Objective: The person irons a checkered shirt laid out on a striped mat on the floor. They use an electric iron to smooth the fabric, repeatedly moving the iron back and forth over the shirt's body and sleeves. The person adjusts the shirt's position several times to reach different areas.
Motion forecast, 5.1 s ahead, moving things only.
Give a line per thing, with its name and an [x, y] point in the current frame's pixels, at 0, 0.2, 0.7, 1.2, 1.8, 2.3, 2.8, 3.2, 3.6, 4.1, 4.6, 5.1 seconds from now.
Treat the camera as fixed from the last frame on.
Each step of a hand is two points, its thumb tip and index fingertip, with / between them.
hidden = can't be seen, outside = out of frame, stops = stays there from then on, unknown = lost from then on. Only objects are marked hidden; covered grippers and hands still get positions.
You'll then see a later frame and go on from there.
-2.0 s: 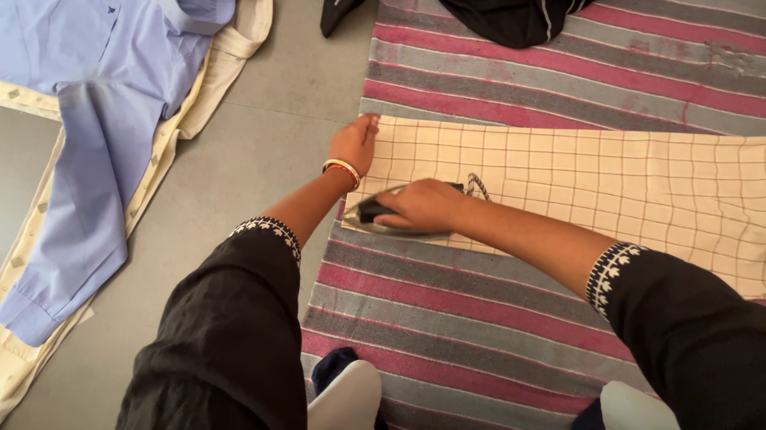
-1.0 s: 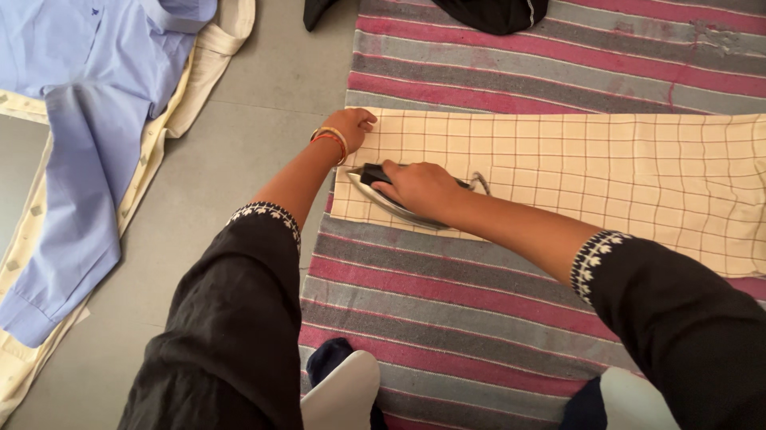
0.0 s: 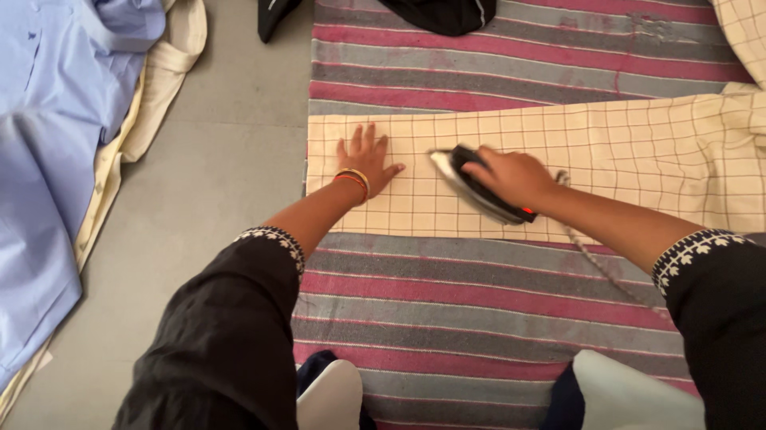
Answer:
black electric iron: [483, 186] [516, 175] [490, 193] [561, 194] [502, 160] [534, 135] [615, 156] [599, 192] [529, 165] [525, 213] [513, 175] [536, 216]
left hand: [403, 165]/[383, 134] [423, 170]/[407, 131] [434, 143]/[417, 115] [421, 155]/[423, 125] [419, 143]/[410, 132] [449, 147]/[417, 124] [445, 155]/[422, 129] [448, 166]/[426, 140] [448, 165]/[428, 143] [441, 166]/[431, 150] [447, 145]/[433, 153] [478, 148]/[448, 134]
right hand: [467, 169]/[480, 165] [505, 146]/[523, 155] [492, 174]/[500, 169] [560, 170]/[579, 171] [485, 145]/[492, 135] [519, 120]/[528, 111] [616, 123]/[630, 129] [595, 167]/[612, 169] [520, 148]/[532, 142] [502, 225]/[515, 213] [489, 160]/[508, 158] [510, 230]/[524, 213]

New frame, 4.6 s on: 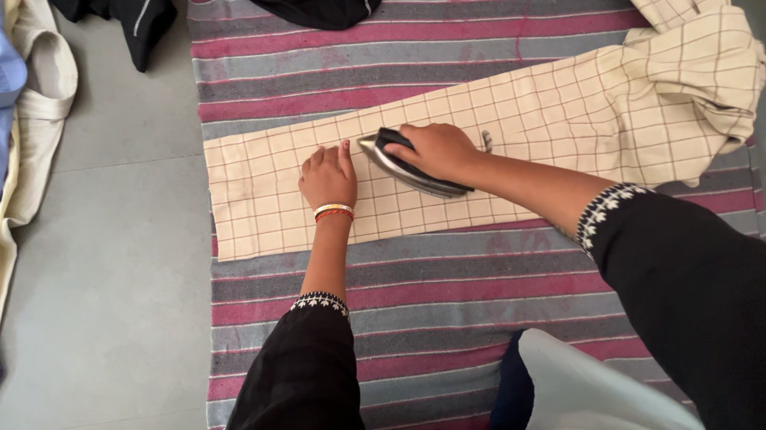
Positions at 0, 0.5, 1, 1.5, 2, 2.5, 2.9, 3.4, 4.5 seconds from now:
black electric iron: [415, 164] [442, 202] [510, 203] [546, 158] [556, 197] [608, 160] [551, 159] [552, 103] [623, 204]
left hand: [346, 144]/[338, 153] [380, 140]/[351, 130] [432, 175]/[403, 142] [435, 181]/[433, 153] [450, 170]/[442, 142] [461, 168]/[440, 134] [458, 163]/[442, 139] [472, 145]/[447, 108] [448, 175]/[429, 137]
right hand: [386, 153]/[409, 147] [419, 222]/[432, 201] [496, 220]/[512, 199] [530, 133]/[553, 138] [538, 180]/[558, 181] [614, 114]/[628, 135] [537, 132]/[557, 141] [541, 67]/[562, 78] [633, 165]/[643, 185]

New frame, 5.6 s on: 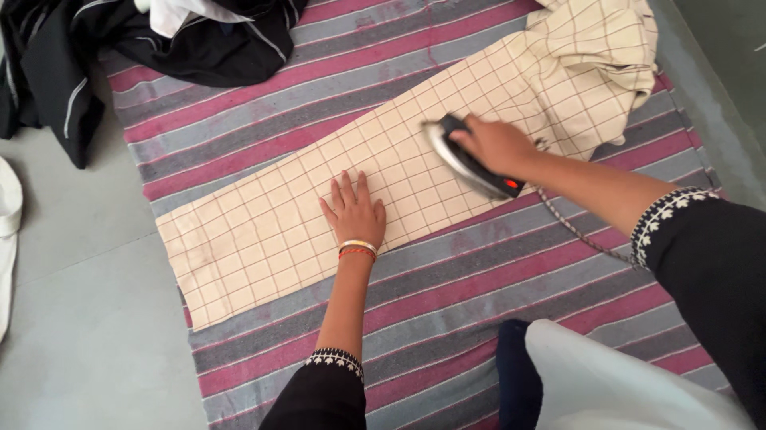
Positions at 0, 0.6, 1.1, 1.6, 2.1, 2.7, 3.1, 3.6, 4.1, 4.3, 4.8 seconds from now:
black electric iron: [473, 158] [421, 151] [422, 201] [389, 137] [462, 113] [511, 121] [533, 163] [493, 173] [379, 214] [366, 233] [387, 163]
left hand: [379, 203]/[359, 173] [355, 184]/[332, 158] [341, 177]/[323, 157] [340, 162]/[325, 153] [387, 165]/[370, 155] [392, 168]/[377, 162] [379, 175]/[367, 168] [370, 183]/[364, 178] [320, 179]/[314, 167] [296, 181]/[293, 172] [287, 189]/[283, 182]
right hand: [455, 135]/[469, 132] [401, 150]/[410, 142] [409, 229]/[409, 206] [368, 141]/[378, 123] [445, 82]/[466, 79] [506, 81]/[528, 89] [529, 131]/[551, 139] [482, 145]/[501, 144] [357, 207]/[371, 193] [338, 233]/[350, 215] [363, 140]/[384, 132]

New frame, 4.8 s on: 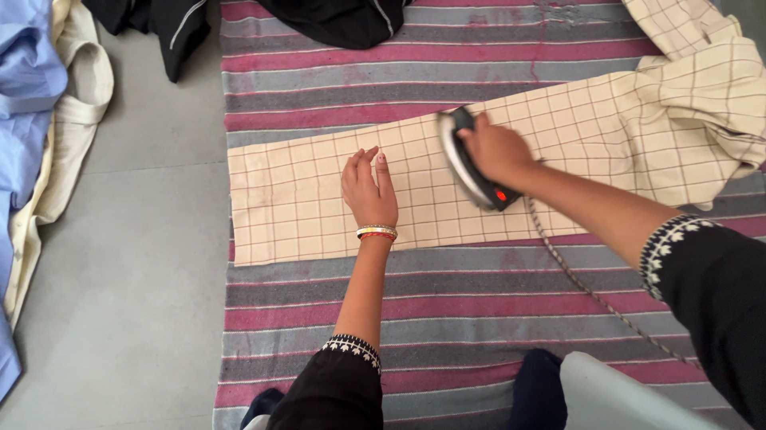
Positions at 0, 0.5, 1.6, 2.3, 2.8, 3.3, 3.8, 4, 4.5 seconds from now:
black electric iron: [476, 160] [461, 162] [290, 193] [294, 225] [334, 231] [394, 205] [432, 190] [444, 220] [438, 189]
left hand: [381, 158]/[376, 150] [363, 170]/[357, 162] [267, 203]/[251, 187] [205, 206]/[153, 214] [269, 180]/[232, 182] [321, 173]/[292, 166] [365, 168]/[342, 158] [373, 169]/[350, 159] [371, 155]/[342, 158]
right hand: [462, 131]/[482, 129] [448, 133]/[469, 133] [261, 183]/[280, 169] [260, 241]/[252, 227] [309, 258]/[314, 237] [380, 207]/[392, 190] [418, 176]/[434, 167] [433, 219]/[447, 204] [426, 181]/[442, 168]

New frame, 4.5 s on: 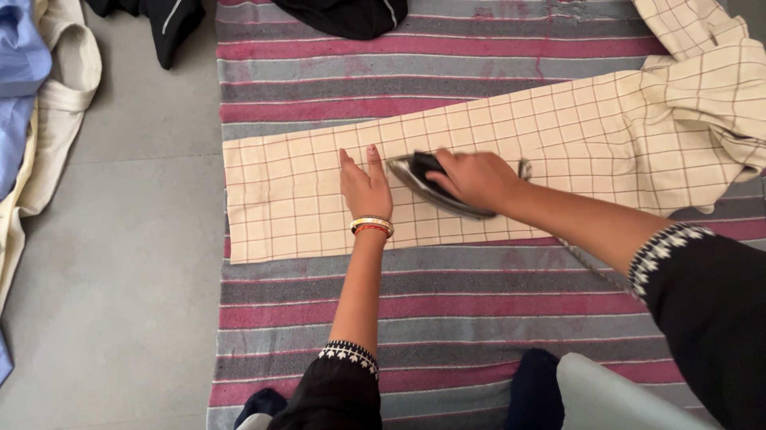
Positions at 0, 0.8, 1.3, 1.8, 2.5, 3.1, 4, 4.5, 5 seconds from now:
black electric iron: [442, 185] [547, 141] [597, 167] [581, 219] [516, 255] [748, 235] outside outside outside
left hand: [372, 148]/[341, 150] [502, 167]/[456, 143] [529, 203]/[499, 174] [500, 216]/[486, 190] [523, 168]/[508, 150] [722, 251]/[728, 231] outside outside/[763, 229] [762, 254]/[759, 232]
right hand: [429, 177]/[446, 164] [547, 107]/[567, 112] [610, 129]/[621, 144] [592, 187]/[607, 194] [493, 252]/[506, 237] [763, 262]/outside outside outside outside

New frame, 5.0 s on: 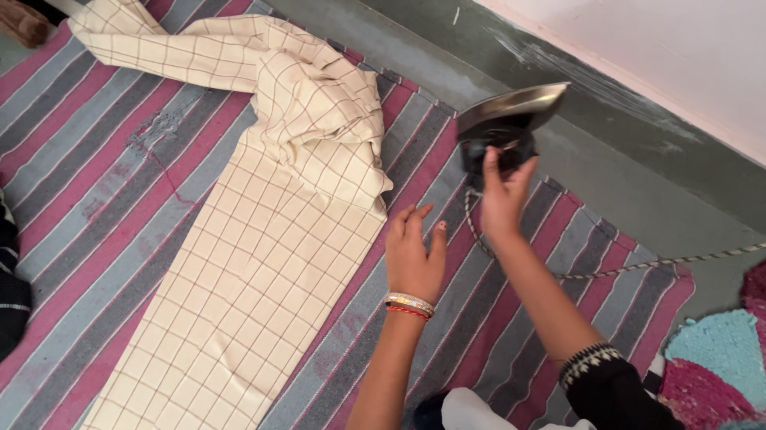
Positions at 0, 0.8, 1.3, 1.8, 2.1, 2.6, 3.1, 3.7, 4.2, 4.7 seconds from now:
cream checkered trousers: [281, 221] [281, 221] [281, 221] [263, 249] [220, 289] [229, 284] [214, 285] [205, 288] [209, 280] [206, 294]
left hand: [441, 225]/[427, 206] [420, 234]/[394, 202] [373, 281]/[351, 252] [274, 337]/[270, 312] outside [288, 360]/[241, 316] [106, 402]/[99, 399] [222, 422]/[146, 381] [250, 387]/[186, 344] outside
right hand: [491, 154]/[513, 139] [489, 171]/[526, 150] [408, 234]/[372, 219] [326, 209]/[307, 204] outside/[199, 422] [301, 271]/[322, 236] [293, 250]/[292, 253] [202, 294]/[218, 252] [256, 289]/[268, 264] [265, 427]/[236, 355]

